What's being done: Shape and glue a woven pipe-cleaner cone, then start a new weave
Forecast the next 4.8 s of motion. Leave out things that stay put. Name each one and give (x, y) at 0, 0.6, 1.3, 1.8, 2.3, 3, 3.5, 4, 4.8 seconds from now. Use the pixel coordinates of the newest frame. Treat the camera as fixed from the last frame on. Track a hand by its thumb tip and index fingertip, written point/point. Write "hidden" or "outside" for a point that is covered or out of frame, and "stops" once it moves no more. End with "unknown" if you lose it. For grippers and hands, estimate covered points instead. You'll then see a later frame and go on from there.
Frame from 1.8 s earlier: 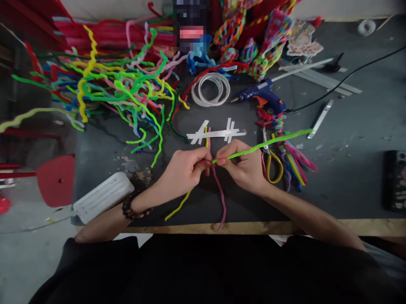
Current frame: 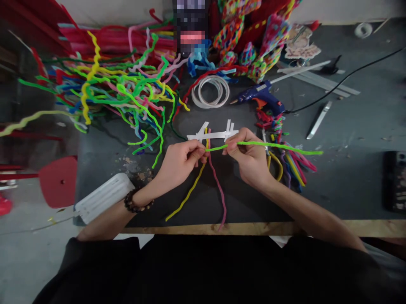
lime green pipe cleaner: (261, 144) (255, 176) (271, 132) (253, 132) (281, 129) (247, 129) (240, 130) (209, 128) (275, 136)
left hand: (204, 149)/(206, 158) (205, 150)/(207, 158) (218, 162)/(213, 158) (224, 168)/(212, 159) (221, 162)/(215, 158) (216, 196)/(219, 194) (220, 206)/(235, 205) (226, 215)/(234, 212) (217, 160)/(212, 145)
right hand: (226, 144)/(232, 148) (215, 159)/(222, 161) (235, 133)/(234, 143) (215, 163)/(218, 157) (219, 157)/(223, 154) (219, 158)/(224, 159) (213, 163)/(221, 162) (204, 179)/(216, 177) (225, 142)/(232, 145)

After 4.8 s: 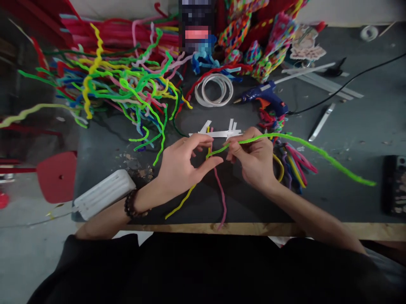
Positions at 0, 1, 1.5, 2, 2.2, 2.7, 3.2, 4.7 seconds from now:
lime green pipe cleaner: (279, 136) (258, 126) (260, 144) (260, 139) (256, 136) (261, 120) (244, 124) (230, 162)
left hand: (219, 159)/(215, 144) (195, 142)/(200, 147) (204, 152)/(208, 156) (198, 153)/(204, 158) (195, 147)/(199, 151) (190, 138)/(192, 143) (192, 144)/(192, 147) (197, 140)/(206, 143)
right hand: (228, 142)/(235, 145) (229, 141)/(231, 142) (220, 153)/(224, 154) (227, 145)/(230, 148) (229, 139)/(232, 144) (245, 122)/(243, 130) (242, 128)/(239, 119) (225, 157)/(220, 152)

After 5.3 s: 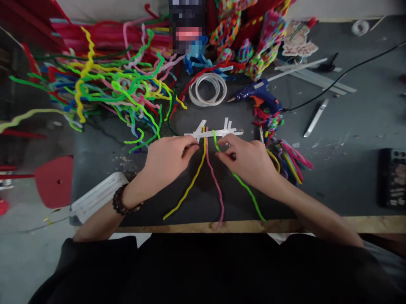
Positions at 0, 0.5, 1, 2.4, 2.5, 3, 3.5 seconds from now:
lime green pipe cleaner: (239, 179) (244, 191) (233, 179) (226, 183) (225, 183) (221, 180) (218, 183)
long yellow pipe cleaner: (193, 180) (189, 188) (182, 193) (185, 194) stops
left hand: (196, 148)/(198, 144) (202, 156)/(211, 145) (202, 157)/(210, 146) (207, 159)/(213, 145) stops
right hand: (219, 154)/(218, 147) (217, 155)/(217, 152) (212, 156)/(218, 150) (218, 162)/(212, 156) (217, 162)/(212, 157) (220, 149)/(216, 151) (212, 161)/(214, 161)

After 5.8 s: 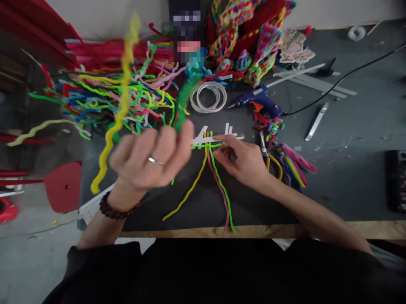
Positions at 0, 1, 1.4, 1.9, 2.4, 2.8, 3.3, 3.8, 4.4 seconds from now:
dark green pipe cleaner: (180, 110) (245, 132) (235, 159) (268, 155) (256, 142) (244, 143) (207, 169) (213, 178) (88, 200)
wavy yellow pipe cleaner: (124, 101) (166, 132) (180, 131) stops
left hand: (175, 141)/(187, 120) (196, 163)/(192, 168) (199, 202)/(195, 211) (246, 220)/(235, 226) (237, 198)/(232, 202) (235, 203)/(231, 195) (220, 169)/(226, 170) (213, 182)/(205, 180) (203, 199)/(202, 192)
right hand: (216, 154)/(212, 142) (295, 93)/(276, 103) (278, 96)/(269, 114) (293, 97)/(294, 106) (295, 93)/(292, 103) (277, 99)/(275, 107) (225, 153)/(230, 152) (218, 173)/(218, 171) (218, 193)/(218, 193)

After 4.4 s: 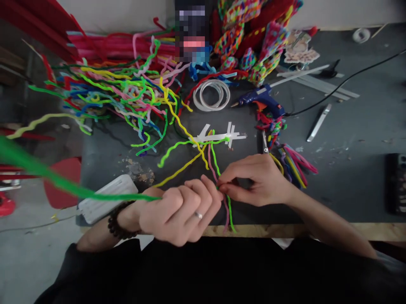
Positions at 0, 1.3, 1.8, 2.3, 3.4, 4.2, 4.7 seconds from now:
dark green pipe cleaner: (89, 195) (154, 164) (156, 159) (155, 163) (205, 148) (205, 145) (205, 143)
left hand: (205, 196)/(204, 190) (206, 156)/(205, 160) (196, 156)/(204, 158) (195, 153)/(198, 155) (197, 148)/(204, 149) (190, 151)/(202, 150) (194, 150)/(201, 149)
right hand: (220, 191)/(220, 192) (235, 159)/(229, 162) (234, 156)/(232, 161) (241, 152)/(236, 156) (250, 143)/(246, 146) (254, 138)/(251, 140) (259, 134)/(255, 135)

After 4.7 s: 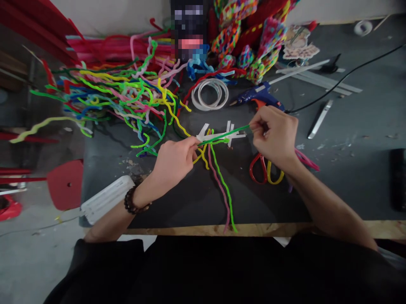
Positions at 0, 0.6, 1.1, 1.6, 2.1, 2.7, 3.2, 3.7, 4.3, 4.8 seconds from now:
dark green pipe cleaner: (204, 143) (212, 139) (221, 137) (232, 126) (236, 127) (238, 125) (253, 142) (261, 149) (268, 172) (275, 180)
long yellow pipe cleaner: (195, 161) (195, 161) (195, 161) (195, 161) (195, 161) (195, 161) (195, 161) (195, 161) (195, 161) (156, 184)
left hand: (193, 149)/(201, 148) (189, 150)/(202, 147) (193, 146)/(201, 147) (187, 146)/(197, 149) (186, 148)/(194, 153) (184, 156)/(192, 158) (216, 190)/(213, 195) (239, 203)/(234, 207) (237, 217)/(239, 212) (187, 170)/(192, 165)
right hand: (259, 132)/(255, 133) (263, 126)/(261, 127) (271, 120)/(269, 119) (282, 116)/(278, 115) (291, 110)/(286, 108) (290, 106)/(286, 104) (282, 99)/(285, 102) (282, 101)/(292, 99) (245, 127)/(244, 140) (245, 150)/(251, 150)

